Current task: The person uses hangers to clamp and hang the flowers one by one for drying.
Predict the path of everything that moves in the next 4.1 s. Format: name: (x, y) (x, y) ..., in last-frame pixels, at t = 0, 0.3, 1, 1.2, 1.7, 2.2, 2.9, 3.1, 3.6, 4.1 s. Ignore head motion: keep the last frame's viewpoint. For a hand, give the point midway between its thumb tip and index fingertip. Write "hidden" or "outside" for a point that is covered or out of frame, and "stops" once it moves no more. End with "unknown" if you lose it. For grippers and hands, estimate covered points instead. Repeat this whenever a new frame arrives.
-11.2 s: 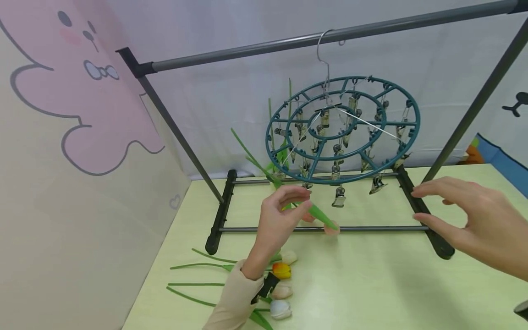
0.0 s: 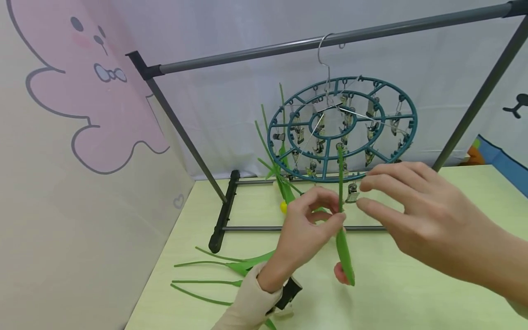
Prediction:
pink tulip: (341, 225) (314, 220) (296, 215) (293, 215) (289, 209) (287, 205) (299, 206) (322, 208) (329, 207) (333, 205)
left hand: (342, 209) (328, 206) (316, 201) (315, 199) (313, 194) (310, 191) (314, 187) (322, 187) (328, 188) (329, 190)

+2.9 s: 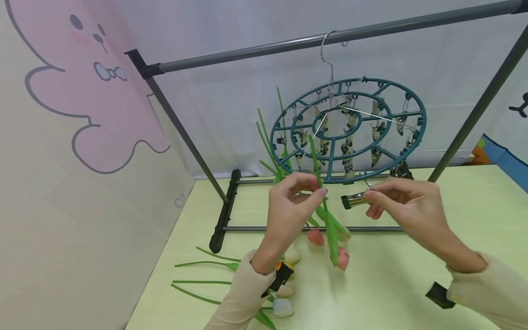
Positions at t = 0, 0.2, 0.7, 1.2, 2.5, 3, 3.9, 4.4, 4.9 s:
round teal clip hanger: (347, 128) (350, 128) (349, 129) (348, 129) (349, 125) (345, 127) (345, 124) (337, 126) (334, 126)
pink tulip: (327, 211) (353, 212) (362, 211) (366, 208) (382, 156) stops
left hand: (323, 188) (331, 188) (337, 189) (339, 191) (339, 225) (301, 255) (257, 278) (219, 285) (202, 297)
right hand: (367, 196) (365, 196) (360, 199) (358, 198) (369, 185) (385, 179) (384, 196) (335, 205) (353, 201)

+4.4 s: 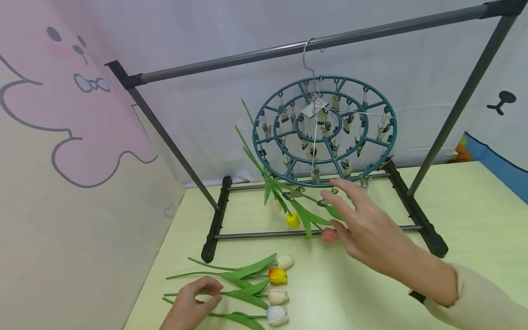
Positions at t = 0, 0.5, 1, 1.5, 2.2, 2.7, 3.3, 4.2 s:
round teal clip hanger: (324, 130) (322, 130) (319, 130) (318, 132) (316, 129) (313, 134) stops
light blue tulip: (227, 315) (227, 315) (225, 313) (227, 316) (214, 317) (213, 314) (208, 306) (198, 293)
left hand: (223, 294) (207, 307) (202, 313) (206, 317) (211, 314) (206, 312) (204, 303) (204, 284)
right hand: (328, 209) (345, 203) (359, 191) (325, 218) (329, 198) (351, 196) (306, 206) (342, 189)

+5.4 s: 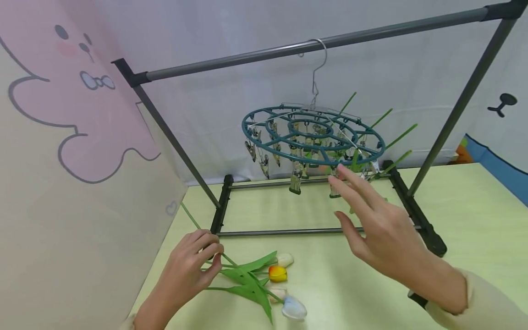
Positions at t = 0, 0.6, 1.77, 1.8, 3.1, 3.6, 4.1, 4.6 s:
light blue tulip: (239, 269) (248, 263) (268, 256) (269, 256) (294, 249) (296, 247) (302, 244) (300, 242)
left hand: (216, 254) (226, 246) (249, 239) (250, 239) (286, 239) (293, 241) (285, 237) (288, 228)
right hand: (332, 197) (348, 187) (339, 212) (338, 213) (292, 250) (292, 250) (298, 247) (297, 248)

